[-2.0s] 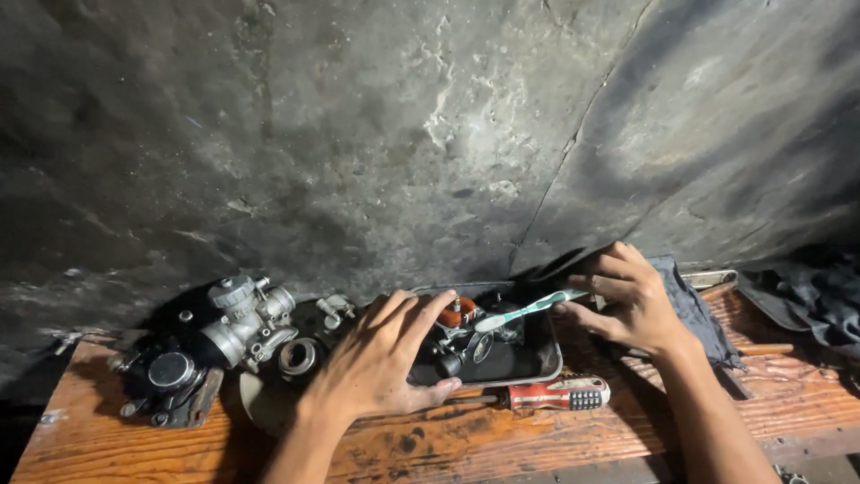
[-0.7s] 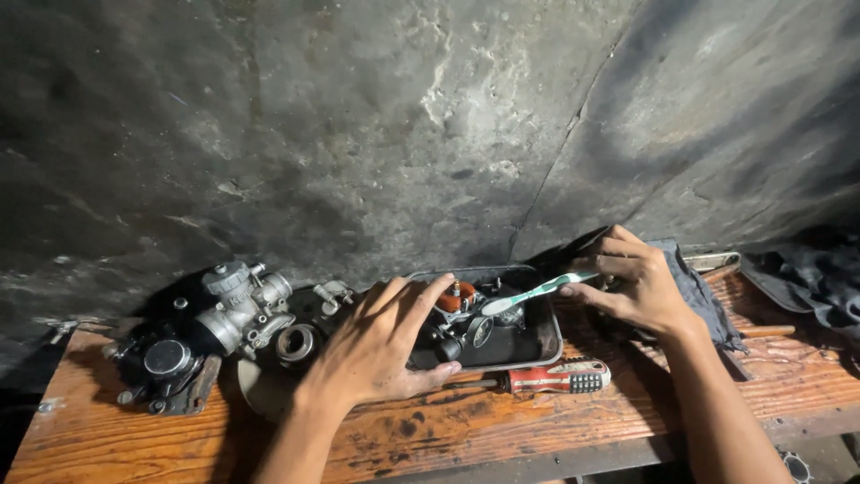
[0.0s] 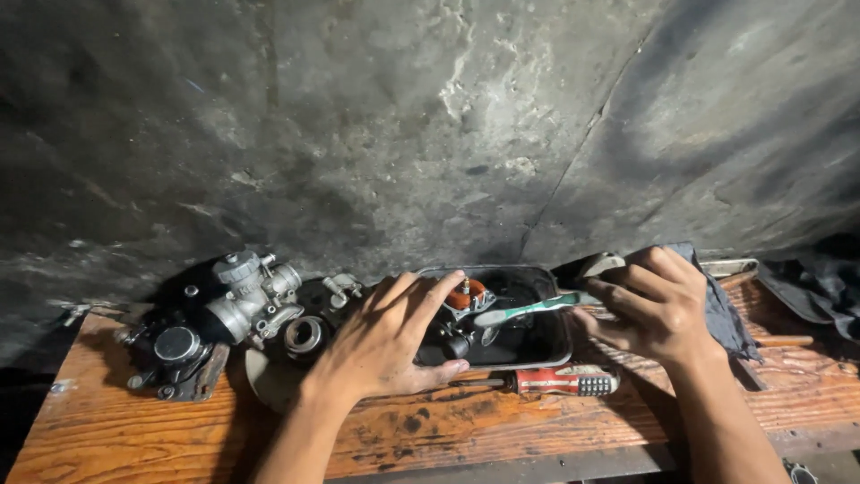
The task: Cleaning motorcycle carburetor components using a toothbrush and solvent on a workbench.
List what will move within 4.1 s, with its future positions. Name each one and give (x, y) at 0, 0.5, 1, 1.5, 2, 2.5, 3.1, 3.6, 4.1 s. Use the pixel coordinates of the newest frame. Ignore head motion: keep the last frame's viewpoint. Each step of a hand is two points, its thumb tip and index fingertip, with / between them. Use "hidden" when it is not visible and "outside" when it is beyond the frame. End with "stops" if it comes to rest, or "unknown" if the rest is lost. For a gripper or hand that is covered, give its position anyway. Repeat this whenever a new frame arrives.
green and white toothbrush: (540, 307) (530, 305) (534, 297) (537, 300) (541, 298) (544, 289) (558, 307) (549, 314) (551, 307)
left hand: (465, 369)/(457, 273) (464, 370)/(457, 272) (464, 371)/(456, 273) (463, 373)/(457, 274) (473, 369)/(456, 266) (495, 327)/(457, 258) (486, 340)/(455, 272) (478, 341)/(429, 291) (470, 337)/(420, 290)
right hand: (571, 306)/(586, 288) (557, 308)/(570, 285) (564, 301)/(572, 281) (569, 304)/(573, 283) (570, 304)/(564, 281) (583, 296)/(576, 284) (583, 302)/(605, 287) (573, 322)/(599, 303) (582, 317)/(618, 302)

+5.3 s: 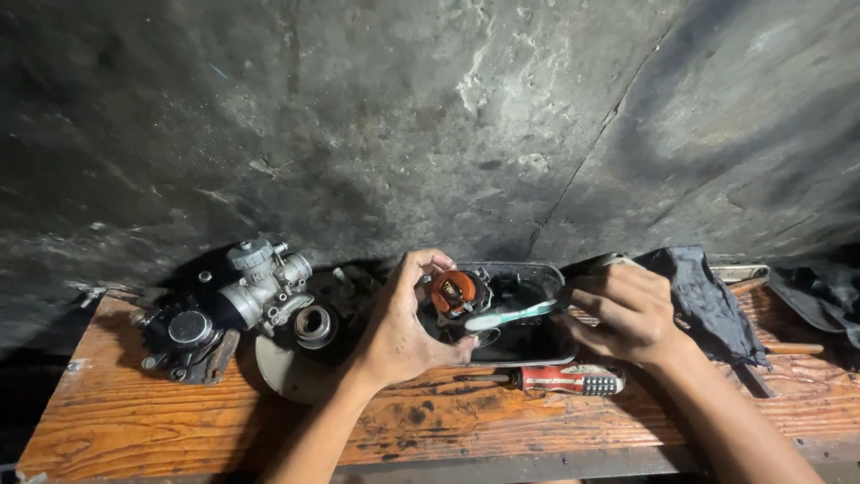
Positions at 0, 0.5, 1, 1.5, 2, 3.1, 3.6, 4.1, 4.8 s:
green and white toothbrush: (529, 312) (541, 286) (534, 305) (522, 292) (513, 292) (515, 301) (525, 305) (532, 307) (542, 323)
carburetor body with orange float: (460, 301) (459, 304) (451, 306) (449, 311) (452, 318) (450, 303) stops
left hand: (474, 344)/(448, 269) (471, 339)/(450, 262) (457, 348)/(452, 241) (456, 360)/(448, 245) (462, 367)/(456, 261) (460, 355)/(449, 252) (462, 354)/(450, 250) (461, 355)/(449, 253) (460, 347)/(454, 259)
right hand: (556, 311)/(564, 302) (570, 291)/(582, 281) (556, 304)/(570, 292) (549, 295)/(558, 279) (540, 296)/(550, 288) (544, 305)/(558, 297) (551, 304)/(561, 294) (564, 307)/(575, 297) (569, 324)/(610, 320)

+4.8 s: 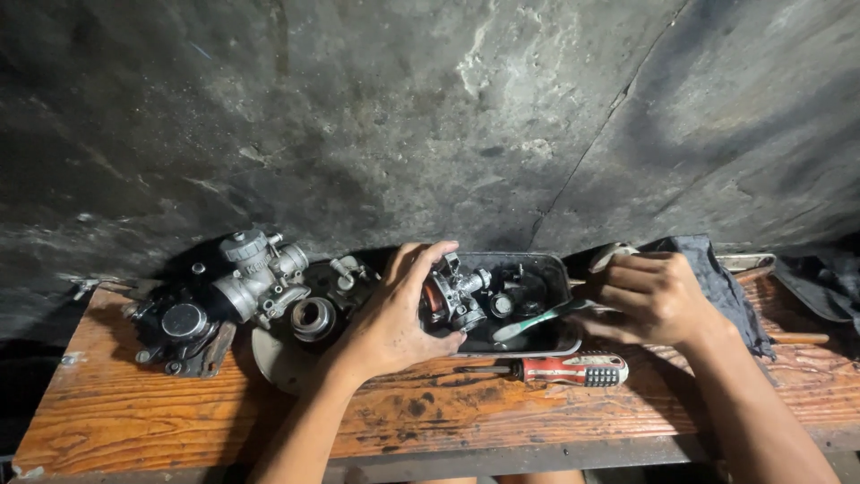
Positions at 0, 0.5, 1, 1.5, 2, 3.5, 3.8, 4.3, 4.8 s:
green and white toothbrush: (546, 316) (525, 299) (503, 327) (521, 285) (523, 283) (532, 292) (523, 301) (527, 289) (527, 288)
left hand: (461, 340)/(455, 250) (465, 350)/(454, 248) (438, 336)/(454, 245) (436, 322)/(450, 241) (449, 325)/(448, 239) (446, 324)/(436, 239) (447, 324)/(437, 239) (449, 325)/(449, 244) (447, 326)/(452, 246)
right hand: (573, 317)/(615, 312) (556, 301)/(592, 307) (545, 333)/(553, 329) (556, 293)/(587, 299) (549, 284)/(585, 297) (564, 295)/(608, 304) (554, 299)/(600, 312) (555, 292)/(605, 306) (557, 291)/(601, 303)

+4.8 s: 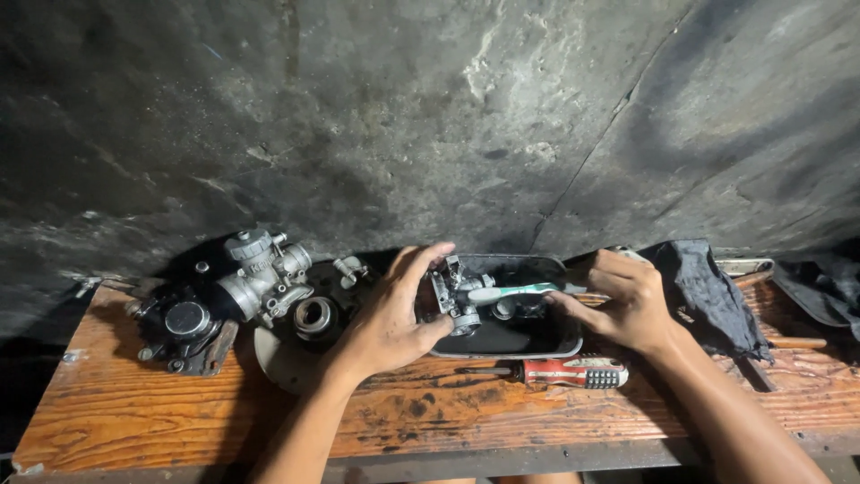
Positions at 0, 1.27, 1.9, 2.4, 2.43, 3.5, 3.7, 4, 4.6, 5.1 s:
green and white toothbrush: (527, 289) (534, 298) (569, 285) (565, 293) (565, 294) (561, 302) (551, 315) (550, 317) (537, 285) (528, 300)
carburetor body with orange float: (454, 294) (457, 293) (485, 294) (492, 302) (492, 302) (481, 298) (479, 298) (479, 299) (473, 300) (470, 301)
left hand: (448, 326)/(453, 247) (465, 316)/(454, 244) (493, 301)/(476, 279) (483, 301)/(472, 272) (480, 304)/(470, 274) (465, 292)/(446, 277) (462, 297)/(448, 277) (458, 300)/(457, 275) stops
right hand: (557, 292)/(601, 304) (568, 294)/(587, 294) (597, 278)/(636, 282) (584, 297)/(624, 290) (585, 296)/(623, 290) (591, 307)/(629, 299) (581, 332)/(605, 308) (578, 326)/(609, 317) (577, 294)/(590, 284) (560, 308)/(570, 291)

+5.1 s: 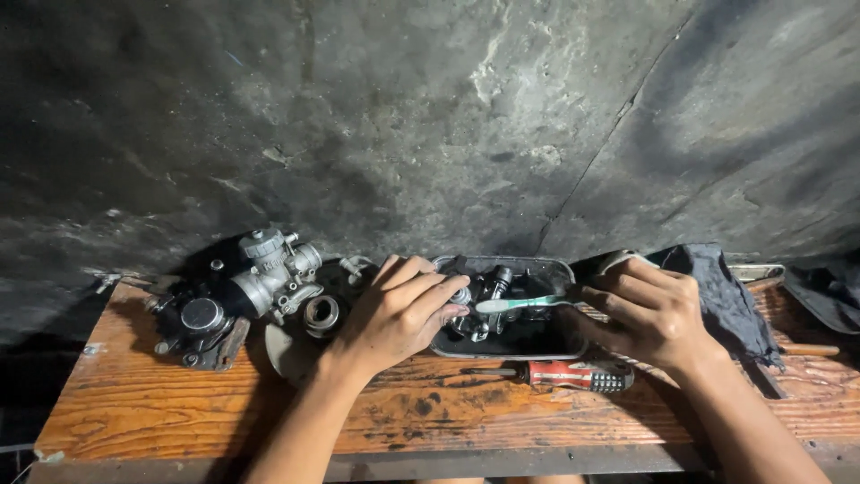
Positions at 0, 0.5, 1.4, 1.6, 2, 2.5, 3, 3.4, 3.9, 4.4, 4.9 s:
green and white toothbrush: (535, 302) (545, 296) (553, 300) (551, 300) (546, 294) (546, 305) (548, 307) (547, 303) (561, 311) (559, 316) (550, 304)
left hand: (466, 307)/(466, 281) (468, 309)/(455, 289) (454, 315)/(454, 298) stops
right hand: (566, 310)/(577, 294) (578, 301)/(595, 289) (585, 301)/(616, 300) (583, 301)/(621, 302) (597, 292)/(615, 296) (583, 310)/(616, 320) (575, 307)/(585, 294) (589, 309)/(615, 317) (594, 311)/(639, 321) (585, 323)/(604, 316) (579, 300)/(586, 295)

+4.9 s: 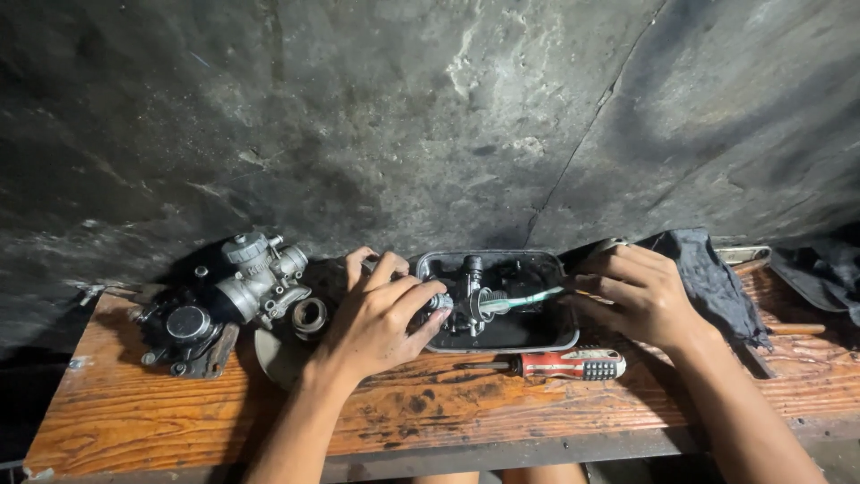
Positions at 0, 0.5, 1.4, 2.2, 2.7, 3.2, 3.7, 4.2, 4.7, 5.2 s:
green and white toothbrush: (537, 297) (538, 296) (539, 294) (531, 276) (540, 311) (541, 294) (550, 289) (544, 292) (539, 296) (549, 313)
right hand: (566, 291)/(573, 286) (571, 298)/(596, 303) (577, 290)/(586, 283) (555, 286)/(568, 279) (572, 314)/(593, 308) (578, 302)/(605, 299) (583, 292)/(616, 300) (572, 295)/(592, 292) (563, 299)/(586, 302) (575, 325)/(608, 311)

